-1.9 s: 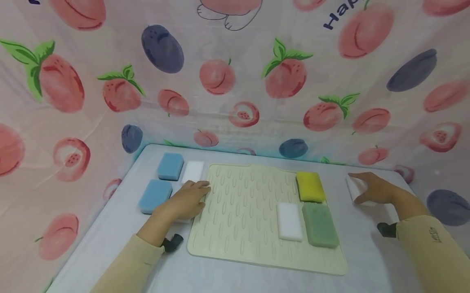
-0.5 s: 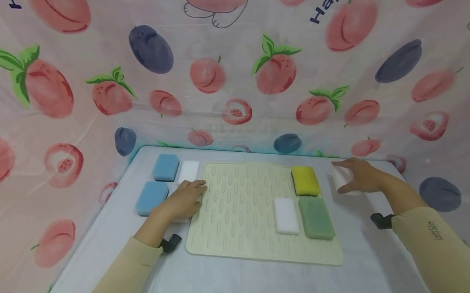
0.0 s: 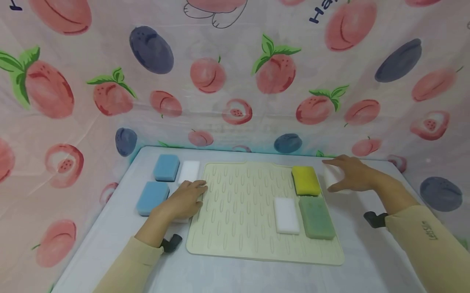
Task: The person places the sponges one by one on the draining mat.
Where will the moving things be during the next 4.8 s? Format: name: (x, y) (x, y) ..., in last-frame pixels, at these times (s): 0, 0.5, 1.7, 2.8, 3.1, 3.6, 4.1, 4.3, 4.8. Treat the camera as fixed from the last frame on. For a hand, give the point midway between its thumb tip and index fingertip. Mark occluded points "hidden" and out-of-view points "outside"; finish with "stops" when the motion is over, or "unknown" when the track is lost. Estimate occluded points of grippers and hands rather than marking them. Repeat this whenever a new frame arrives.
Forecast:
white sponge: (334, 176) (324, 173) (302, 171) (284, 176) (281, 178) stops
right hand: (325, 176) (315, 174) (292, 170) (276, 174) stops

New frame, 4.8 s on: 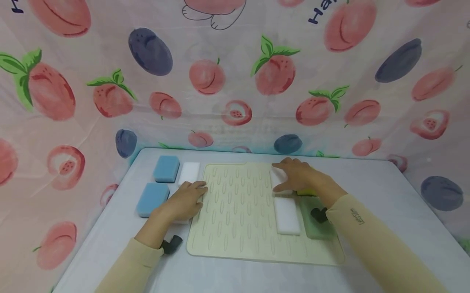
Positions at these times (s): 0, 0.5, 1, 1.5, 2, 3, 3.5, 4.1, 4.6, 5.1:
right hand: (274, 177) (279, 172) (286, 171) (295, 173) (303, 177) (320, 178) (324, 182) (322, 189) (321, 192) (321, 195)

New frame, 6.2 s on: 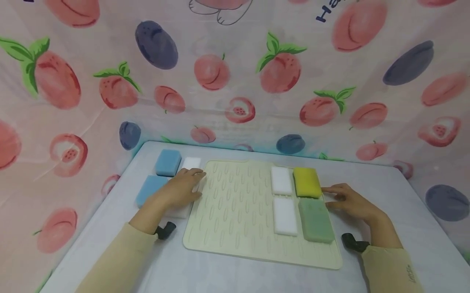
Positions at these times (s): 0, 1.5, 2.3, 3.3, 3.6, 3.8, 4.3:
white sponge: (190, 167) (190, 167) (192, 168) (201, 166) (208, 167) (212, 168) (220, 169)
left hand: (205, 183) (200, 170) (201, 170) (211, 167) (217, 168) (222, 169) (230, 171)

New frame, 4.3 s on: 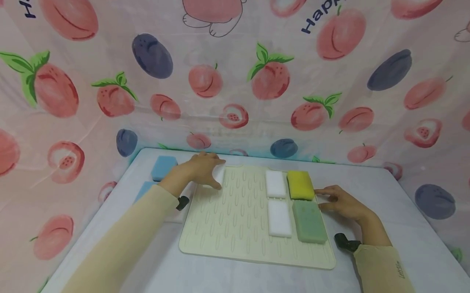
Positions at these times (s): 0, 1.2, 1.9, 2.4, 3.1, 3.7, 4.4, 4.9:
white sponge: (215, 173) (235, 177) (244, 180) (250, 182) stops
left hand: (225, 174) (244, 179) (253, 182) (258, 183) (261, 184) (261, 184) (256, 182) (247, 182)

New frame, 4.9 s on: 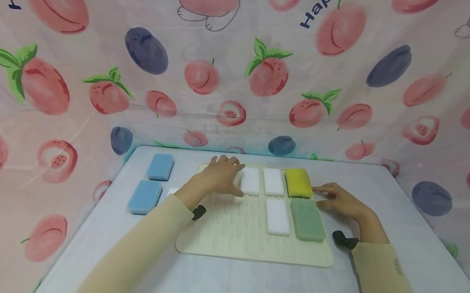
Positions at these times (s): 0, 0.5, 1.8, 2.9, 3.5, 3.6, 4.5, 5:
white sponge: (173, 199) hidden hidden (174, 203) (176, 203) (176, 202) (188, 201) (196, 200)
left hand: (245, 180) (234, 180) (199, 196) (187, 205) (188, 204) (188, 204) (198, 202) (207, 201)

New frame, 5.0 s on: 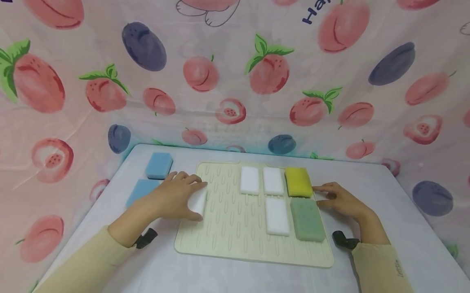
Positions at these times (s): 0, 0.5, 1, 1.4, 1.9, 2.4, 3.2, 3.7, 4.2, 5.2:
white sponge: (195, 200) (205, 201) (218, 203) (226, 205) (236, 208) (242, 208) (251, 212) stops
left hand: (206, 201) (217, 202) (229, 203) unknown

